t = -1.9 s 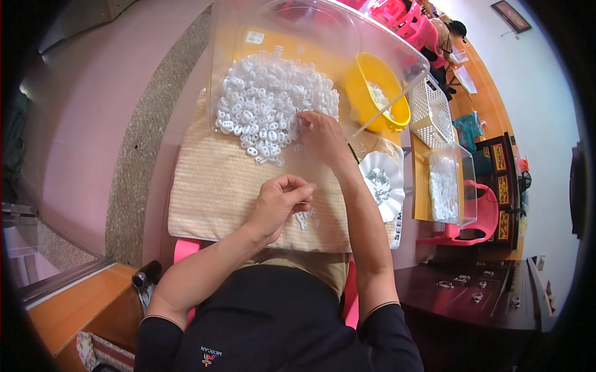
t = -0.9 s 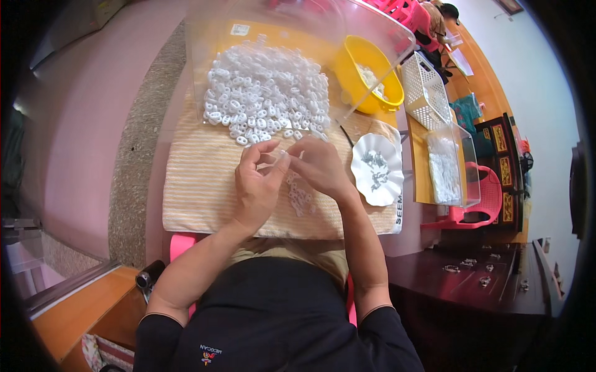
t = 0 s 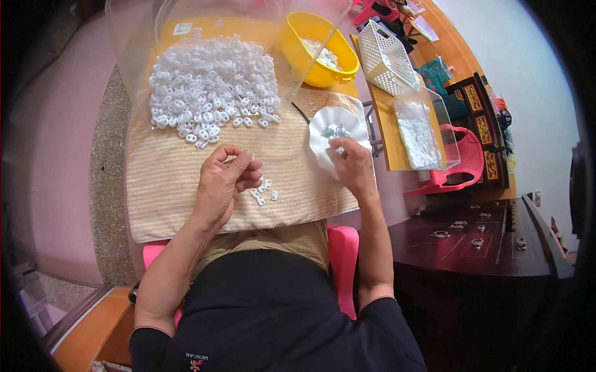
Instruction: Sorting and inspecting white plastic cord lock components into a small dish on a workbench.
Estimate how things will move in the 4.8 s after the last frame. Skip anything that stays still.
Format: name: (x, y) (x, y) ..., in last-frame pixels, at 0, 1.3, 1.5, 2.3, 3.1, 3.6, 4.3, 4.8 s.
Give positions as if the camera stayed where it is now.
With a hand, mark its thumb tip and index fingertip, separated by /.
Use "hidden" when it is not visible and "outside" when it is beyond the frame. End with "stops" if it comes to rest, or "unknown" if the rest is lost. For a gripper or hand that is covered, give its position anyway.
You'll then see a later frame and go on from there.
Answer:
left hand: (247, 154)/(246, 156) (255, 167)/(255, 160) (257, 167)/(256, 162) (259, 168)/(260, 165) stops
right hand: (331, 152)/(332, 143) (328, 148)/(328, 144) (305, 155)/(306, 154) (273, 168)/(271, 168) (272, 170)/(269, 170) (271, 169)/(269, 172) (269, 171)/(267, 175) (272, 168)/(266, 170)

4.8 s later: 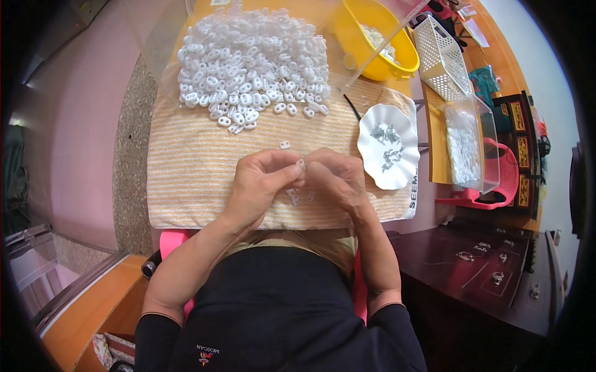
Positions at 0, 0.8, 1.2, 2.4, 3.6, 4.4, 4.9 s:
small white plastic cord lock plunger: (301, 164) (288, 147) hidden (275, 137) (277, 141) (279, 141) (281, 144)
left hand: (299, 168)/(301, 162) (284, 152)/(285, 144) unknown
right hand: (313, 167)/(305, 167) (320, 183)/(315, 174) (318, 189)/(315, 181) (310, 124)/(312, 116) (307, 130)/(308, 127) (308, 140)/(306, 127) (318, 143)/(312, 125)

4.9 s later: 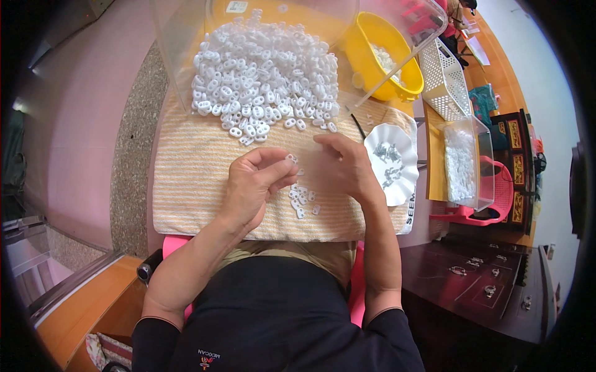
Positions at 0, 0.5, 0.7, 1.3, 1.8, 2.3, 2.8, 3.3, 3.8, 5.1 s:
white oval cord lock housing: hidden (313, 157) (315, 158) (306, 158) (304, 161) (305, 162) (303, 165) (302, 166) (303, 166) (308, 174)
left hand: (289, 162)/(286, 156) (290, 165)/(288, 159) (290, 165)/(289, 159) (289, 165)/(290, 160) (290, 165)/(290, 161) (291, 166)/(291, 162) (290, 167)/(292, 162) (292, 168)/(295, 164) (292, 167)/(296, 163) (296, 174)/(295, 170)
right hand: (324, 158)/(319, 141) (314, 167)/(310, 149) (315, 166)/(310, 150) (309, 164)/(303, 152) (307, 167)/(301, 154) (306, 170)/(302, 155) (303, 172)/(299, 159) (302, 174)/(297, 163) (303, 174)/(298, 161) (310, 183)/(302, 166)

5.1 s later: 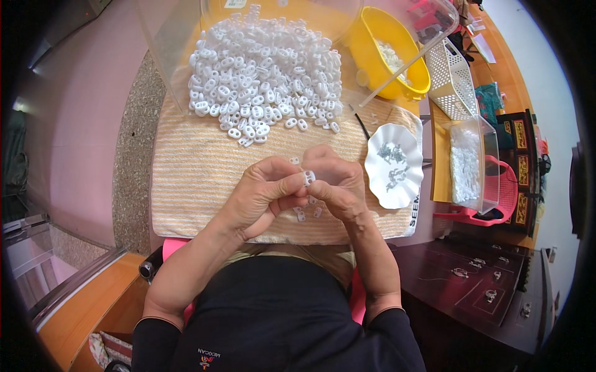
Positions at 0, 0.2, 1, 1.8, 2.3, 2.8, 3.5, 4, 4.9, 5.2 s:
left hand: (296, 177)/(296, 173) (294, 178)/(294, 173) (299, 183)/(291, 185) (307, 181)/(303, 177) (305, 179)/(301, 176) (307, 180)/(303, 178) (305, 176)/(301, 176) (290, 162)/(304, 161) (299, 171)/(303, 167) (298, 171)/(303, 168)
right hand: (311, 188)/(302, 169) (310, 189)/(302, 169) (303, 196)/(298, 178) (422, 87)/(430, 80) (334, 135)/(334, 127) (326, 132)/(331, 131) (326, 143)/(330, 142) (301, 167)/(302, 159) (394, 168)/(394, 153) (394, 163)/(394, 154)

